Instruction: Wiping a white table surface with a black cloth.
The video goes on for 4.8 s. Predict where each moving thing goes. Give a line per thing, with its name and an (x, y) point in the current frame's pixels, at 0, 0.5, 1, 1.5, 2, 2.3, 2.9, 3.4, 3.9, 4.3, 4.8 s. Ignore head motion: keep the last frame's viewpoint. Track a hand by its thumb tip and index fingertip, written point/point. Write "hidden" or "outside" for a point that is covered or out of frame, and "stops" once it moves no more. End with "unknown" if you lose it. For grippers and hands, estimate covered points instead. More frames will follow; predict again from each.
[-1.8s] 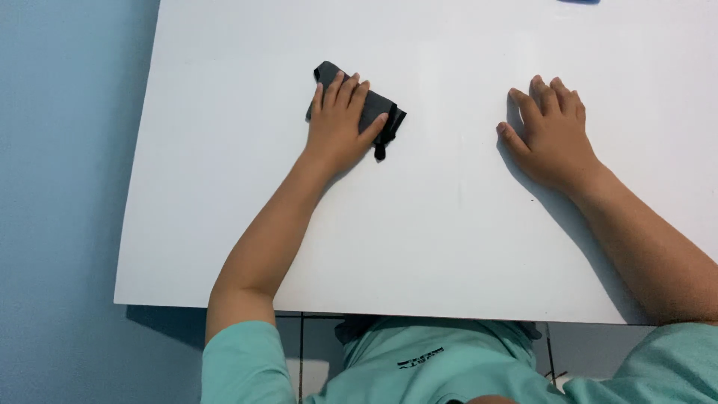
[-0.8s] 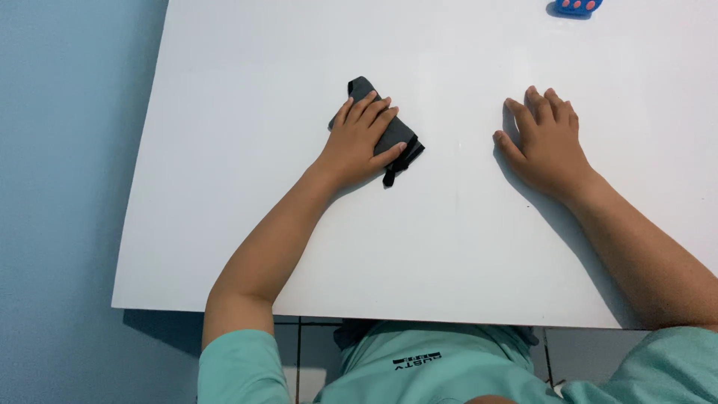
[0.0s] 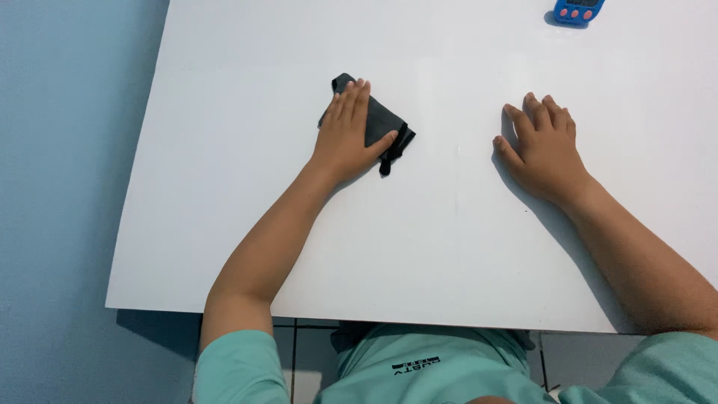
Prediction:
folded black cloth: (367, 122) (419, 168) (415, 164) (368, 124) (387, 135) (373, 125) (371, 125) (371, 125) (352, 114) (370, 127) (422, 169)
left hand: (394, 133)/(366, 84) (434, 197)/(436, 140) (432, 193)/(431, 138) (396, 131)/(356, 91) (414, 148)/(384, 103) (399, 136)/(366, 93) (398, 135)/(367, 91) (397, 136)/(368, 93) (378, 123)/(350, 81) (394, 145)/(372, 95) (440, 197)/(435, 138)

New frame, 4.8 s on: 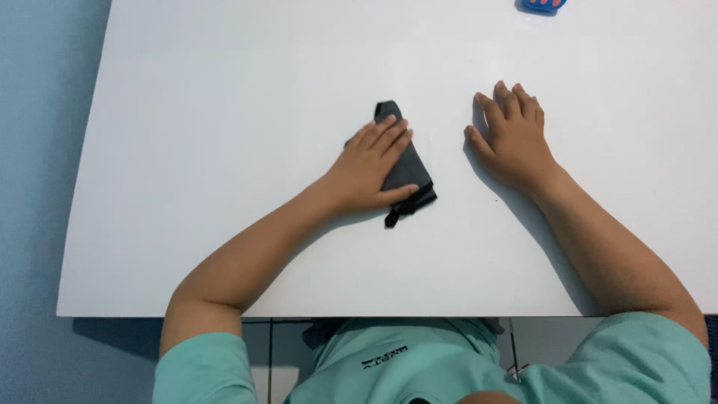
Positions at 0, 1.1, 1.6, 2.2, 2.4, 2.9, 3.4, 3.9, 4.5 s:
folded black cloth: (396, 163) (360, 130) stops
left hand: (414, 190)/(408, 132) (384, 148)/(363, 97) (385, 146)/(364, 97) (385, 148)/(365, 100) (386, 147)/(366, 100) (387, 148)/(366, 101) (386, 148)/(366, 101) (386, 148)/(366, 101) (385, 144)/(364, 93)

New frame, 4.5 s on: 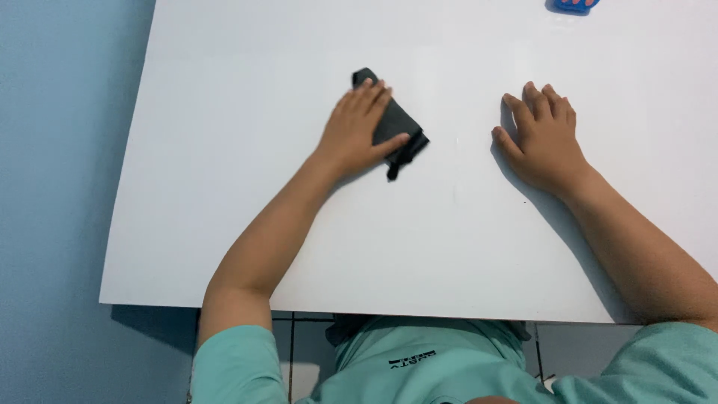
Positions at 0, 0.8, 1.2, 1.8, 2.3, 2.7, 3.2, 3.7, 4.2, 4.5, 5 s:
folded black cloth: (380, 122) (381, 123) (381, 121) (392, 138) (415, 152) (421, 159) (391, 130) (382, 120) (421, 161) stops
left hand: (406, 139)/(387, 88) (404, 141)/(383, 90) (403, 141)/(384, 90) (415, 163)/(407, 112) (436, 179)/(436, 123) (442, 187)/(441, 132) (414, 149)/(399, 99) (406, 138)/(391, 90) (440, 189)/(440, 137) stops

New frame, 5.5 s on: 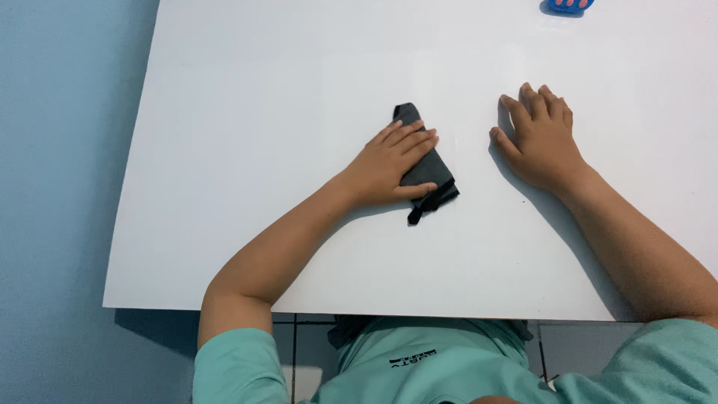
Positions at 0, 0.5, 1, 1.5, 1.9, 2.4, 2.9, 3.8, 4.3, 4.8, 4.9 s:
folded black cloth: (414, 163) (441, 193) (437, 189) (403, 156) (412, 164) (412, 164) (413, 163) (412, 162) (435, 197) (393, 135) (398, 137)
left hand: (433, 189)/(433, 138) (453, 223)/(459, 166) (450, 219)/(460, 163) (425, 181)/(420, 130) (431, 189)/(430, 141) (431, 189)/(431, 139) (431, 190)/(431, 140) (430, 189)/(431, 138) (448, 232)/(462, 178) (416, 151)/(402, 104) (422, 155)/(409, 108)

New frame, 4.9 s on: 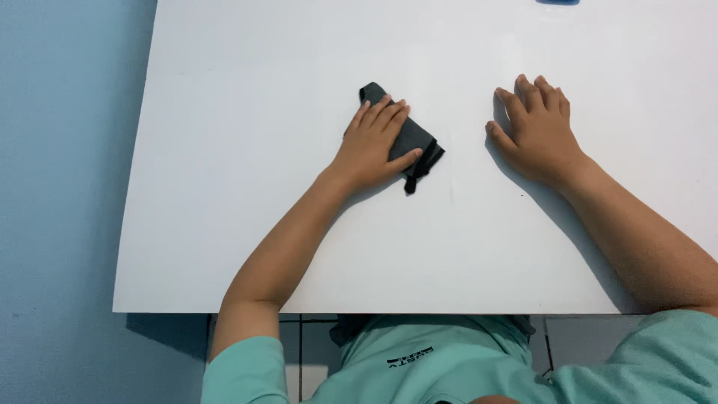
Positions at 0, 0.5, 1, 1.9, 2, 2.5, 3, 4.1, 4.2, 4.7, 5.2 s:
folded black cloth: (395, 136) (351, 116) (428, 181) (414, 165) (401, 151) (429, 183) (403, 150) (389, 136) (362, 118) (414, 157) (387, 137)
left hand: (420, 153)/(406, 106) (377, 130)/(356, 90) (445, 210)/(451, 156) (435, 197)/(434, 145) (425, 177)/(420, 128) (445, 214)/(452, 159) (424, 169)/(414, 120) (416, 164)/(400, 114) (390, 135)/(365, 89) (434, 187)/(432, 131) (411, 154)/(391, 105)

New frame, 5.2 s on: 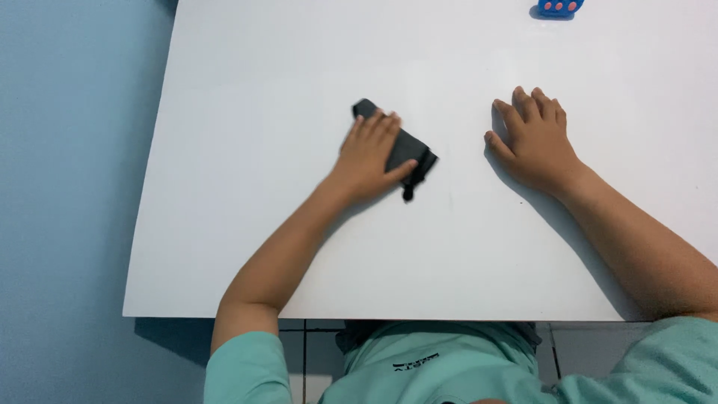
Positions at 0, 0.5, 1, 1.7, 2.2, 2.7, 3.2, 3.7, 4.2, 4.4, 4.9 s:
folded black cloth: (389, 147) (388, 142) (423, 177) (422, 178) (384, 141) (366, 135) (343, 117) (357, 123) (420, 172) (343, 117) (382, 134)
left hand: (413, 164)/(393, 117) (414, 166)/(400, 122) (439, 198)/(435, 144) (437, 200)/(431, 147) (407, 156)/(389, 111) (386, 147)/(365, 106) (369, 123)/(340, 87) (384, 128)/(355, 96) (439, 203)/(437, 150) (371, 128)/(344, 95) (405, 149)/(389, 108)

